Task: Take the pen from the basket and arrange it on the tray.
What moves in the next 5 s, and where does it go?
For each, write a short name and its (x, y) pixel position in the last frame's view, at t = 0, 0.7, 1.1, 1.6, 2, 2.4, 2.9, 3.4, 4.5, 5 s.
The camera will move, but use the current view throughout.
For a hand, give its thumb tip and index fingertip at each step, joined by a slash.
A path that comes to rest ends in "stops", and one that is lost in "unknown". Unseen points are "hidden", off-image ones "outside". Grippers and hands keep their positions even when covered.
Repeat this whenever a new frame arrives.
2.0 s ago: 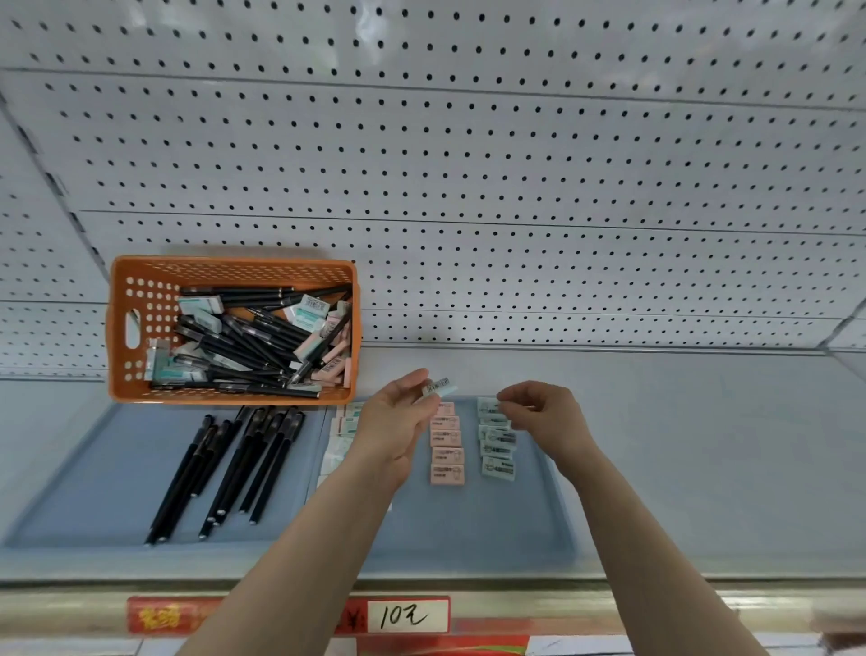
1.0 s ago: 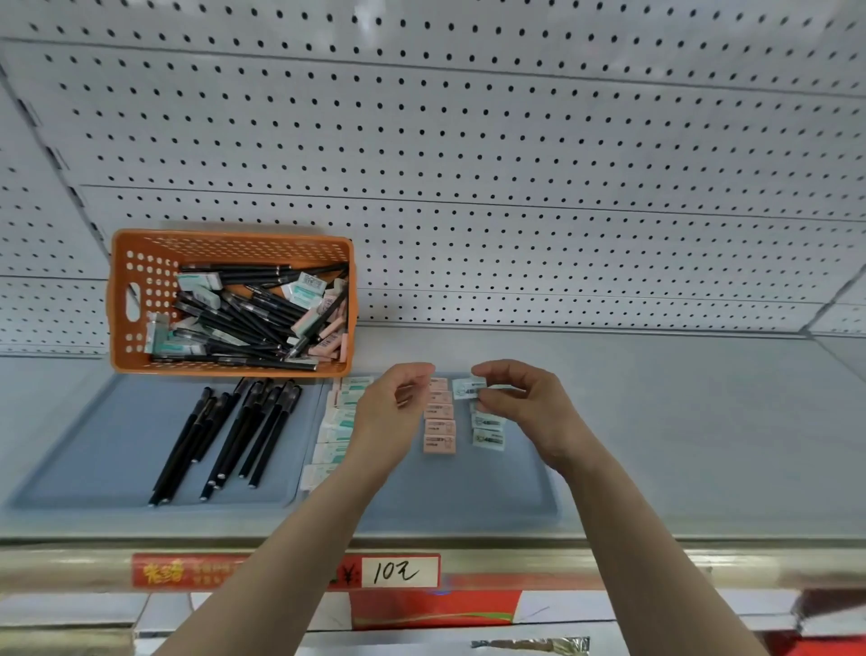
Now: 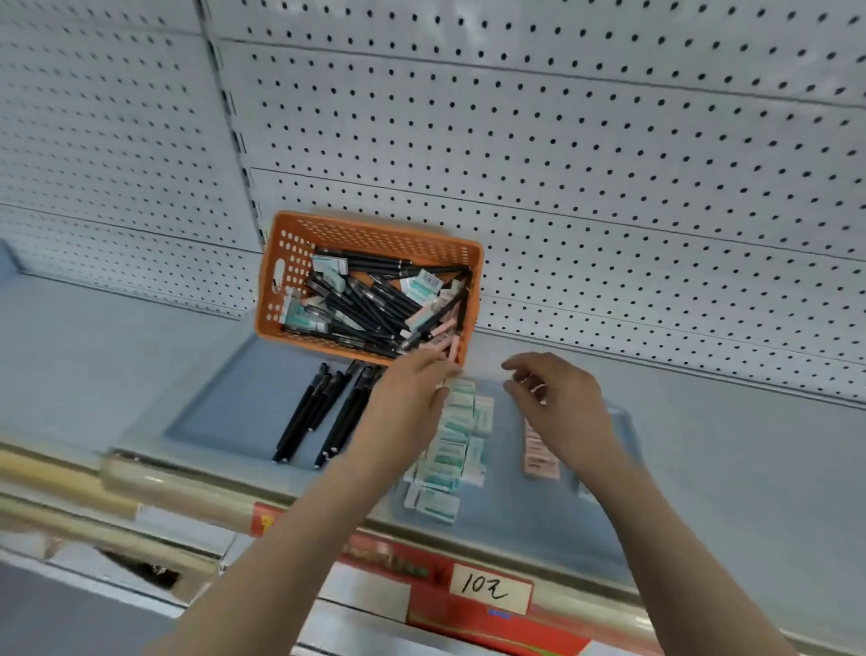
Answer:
bunch of black pens: hidden (371, 308) (389, 290) (408, 258) (381, 260) (376, 295) (350, 309) (343, 321) (338, 327) (323, 328)
left hand: (440, 388)/(455, 367) (333, 316)/(339, 282) (329, 311)/(319, 288) (335, 293)/(338, 267) (338, 283)/(355, 254) (342, 313)/(354, 311) (332, 314)/(335, 323) (338, 313)/(349, 301) (335, 328)/(344, 321) (312, 299)/(327, 318)
right hand: (509, 387)/(502, 371) (368, 324)/(391, 290) (363, 303)/(388, 287) (366, 254)/(380, 265) (327, 246)/(339, 275) (352, 270)/(354, 283) (425, 233)/(417, 247) (358, 260)/(366, 269) (349, 264)/(359, 280) (373, 235)/(367, 236)

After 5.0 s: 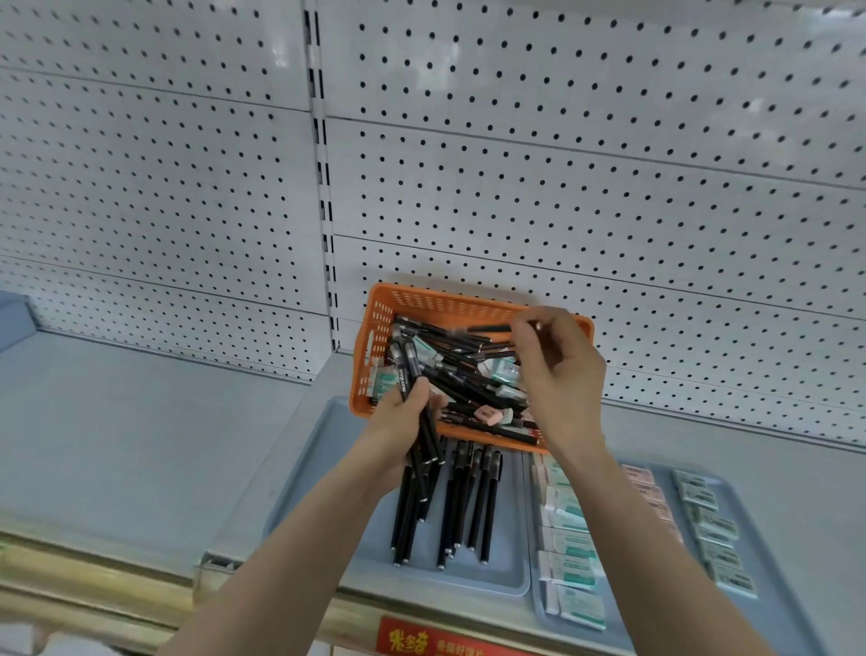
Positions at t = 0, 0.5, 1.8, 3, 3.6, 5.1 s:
bunch of black pens: (418, 403) (415, 395) (350, 494) (375, 489) (394, 460) (394, 460)
left hand: (423, 378)/(439, 399) (416, 370)/(427, 380) (389, 484)/(364, 432) (360, 449)/(374, 425) (415, 400)/(430, 381) (395, 336)/(418, 333)
right hand: (520, 324)/(515, 326) (462, 403)/(453, 401) (429, 472)/(417, 453) (503, 417)/(487, 401) (532, 377)/(518, 359) (458, 379)/(462, 390)

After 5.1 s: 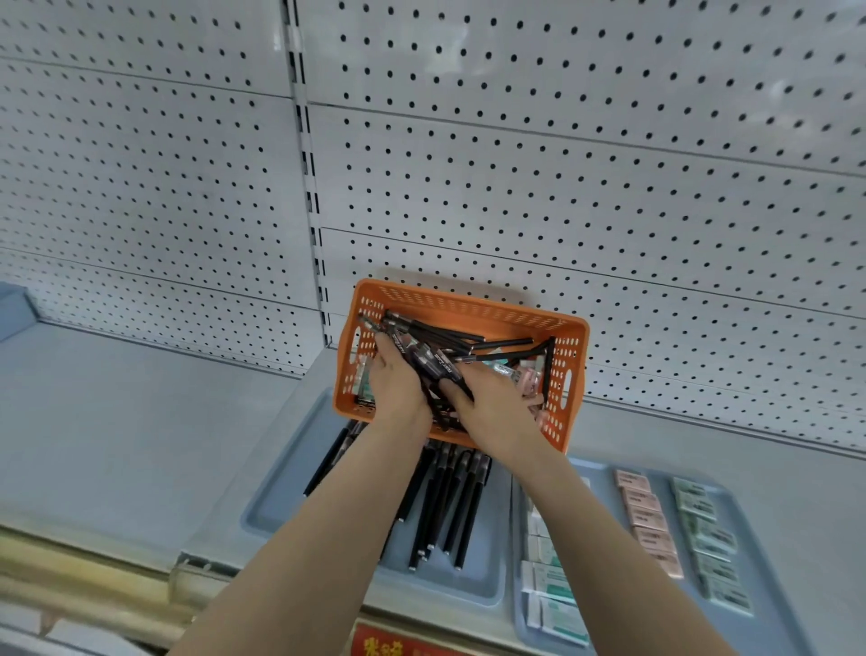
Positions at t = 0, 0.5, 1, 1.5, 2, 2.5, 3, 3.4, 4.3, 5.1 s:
bunch of black pens: (430, 368) (437, 367) (302, 403) (318, 444) (332, 480) hidden hidden hidden hidden hidden
bunch of black pens: hidden hidden (429, 360) (429, 360) (429, 360) (421, 357) (427, 357) (423, 367) (402, 387) (323, 468)
left hand: (380, 334)/(405, 331) (418, 324)/(427, 350) (310, 360)/(321, 373) (340, 450)/(310, 431) (341, 420)/(340, 374) (354, 394)/(349, 336) (378, 383)/(377, 348) (422, 342)/(428, 346) (370, 344)/(385, 346) (333, 427)/(342, 429)
right hand: (443, 380)/(448, 392) (460, 360)/(453, 376) (396, 430)/(393, 414) (432, 416)/(421, 412) (463, 392)/(461, 354) (417, 379)/(447, 351) (429, 377)/(449, 356) (442, 399)/(440, 353) (460, 408)/(442, 381) (403, 457)/(403, 442)

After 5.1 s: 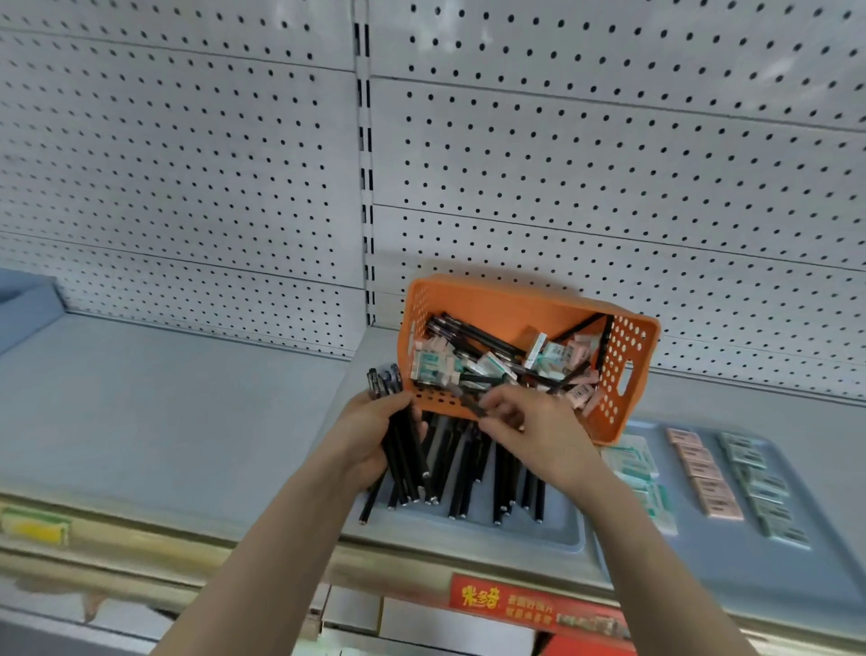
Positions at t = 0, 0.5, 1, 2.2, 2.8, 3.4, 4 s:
bunch of black pens: (402, 436) (433, 459) (441, 454) (456, 469) (440, 455) (464, 472) (464, 472)
left hand: (412, 395)/(421, 397) (426, 420)/(443, 419) (400, 421)/(399, 420) (472, 549)/(470, 453) (460, 504)/(469, 464) (459, 435)/(470, 417) (444, 364)/(450, 368)
right hand: (482, 421)/(480, 407) (451, 442)/(456, 440) (485, 470)/(479, 456) (484, 464)/(487, 447) (547, 423)/(530, 407) (527, 405)/(528, 397) (482, 360)/(479, 350)

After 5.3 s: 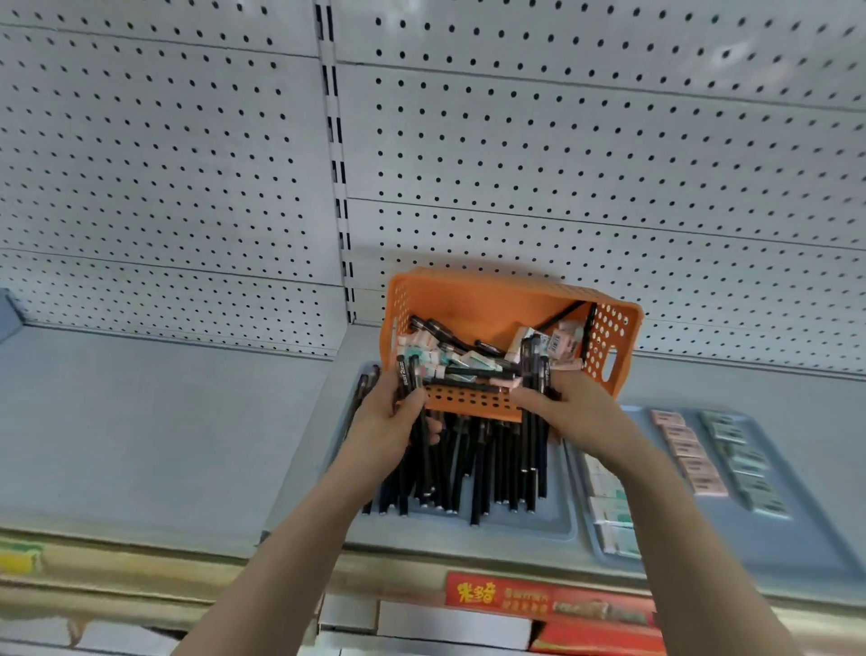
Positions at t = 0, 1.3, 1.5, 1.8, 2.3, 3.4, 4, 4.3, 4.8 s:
few black pens: (414, 422) (453, 481) hidden hidden hidden hidden hidden hidden hidden
small bunch of black pens: (533, 419) (550, 512) stops
handful of white-and-teal erasers: hidden (422, 364) (422, 364) (434, 363) (452, 363) (464, 356) (504, 388) (547, 405) (591, 452)
white-and-teal eraser: hidden (536, 343) (536, 343) (503, 347) (516, 350) (509, 330) (641, 462) (687, 434) (636, 431)
left hand: (420, 388)/(429, 371) (447, 443)/(456, 411) (432, 420)/(441, 398) (417, 385)/(434, 327) (424, 360)/(432, 332) (458, 350)/(456, 338) (513, 370)/(502, 374) (551, 373)/(537, 381) (576, 427)/(592, 429)
right hand: (511, 388)/(535, 411) (528, 384)/(517, 367) (483, 365)/(481, 345) (505, 351)/(509, 345) (521, 367)/(506, 330) (512, 335)/(520, 317) (626, 419)/(640, 428) (691, 422)/(692, 409) (632, 427)/(626, 418)

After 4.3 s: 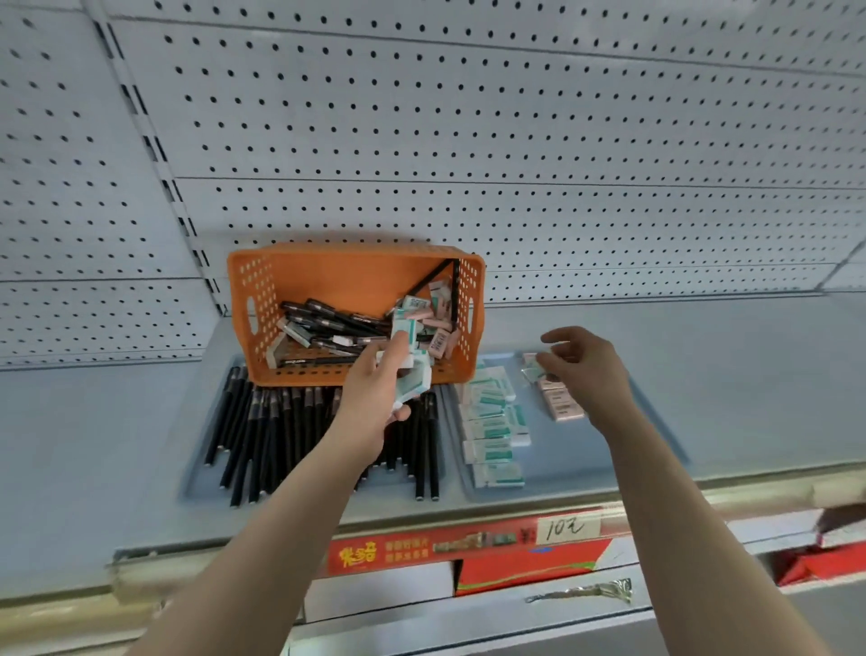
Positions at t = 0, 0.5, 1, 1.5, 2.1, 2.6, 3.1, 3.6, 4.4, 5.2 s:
handful of white-and-teal erasers: (407, 363) (448, 398) (470, 389) (464, 415) (470, 408) (447, 401) (452, 415) (437, 417) (429, 431) (475, 451)
white-and-teal eraser: (536, 367) (498, 372) hidden hidden hidden hidden hidden hidden hidden hidden
white-and-teal eraser: hidden (437, 374) (527, 361) (519, 406) (519, 414) (519, 414) (519, 414) hidden hidden hidden
white-and-teal eraser: hidden hidden (464, 373) (465, 397) (516, 366) (495, 371) (507, 381) hidden hidden hidden
white-and-teal eraser: hidden hidden hidden hidden hidden (456, 393) (533, 377) (514, 406) (498, 413) (516, 408)
left hand: (404, 330)/(402, 342) (434, 377)/(449, 376) (471, 370)/(481, 368) (458, 401)/(472, 395) (462, 399)/(475, 393) (455, 402)/(449, 377) (447, 382)/(449, 371) (445, 412)/(438, 373) (420, 427)/(423, 372) (480, 457)/(475, 432)
right hand: (542, 356)/(543, 344) (500, 370)/(495, 363) (537, 356)/(532, 347) (523, 402)/(516, 396) (533, 360)/(529, 350) (503, 364)/(495, 360) (545, 365)/(540, 356) (513, 389)/(513, 387) (497, 415)/(486, 415) (512, 401)/(509, 392)

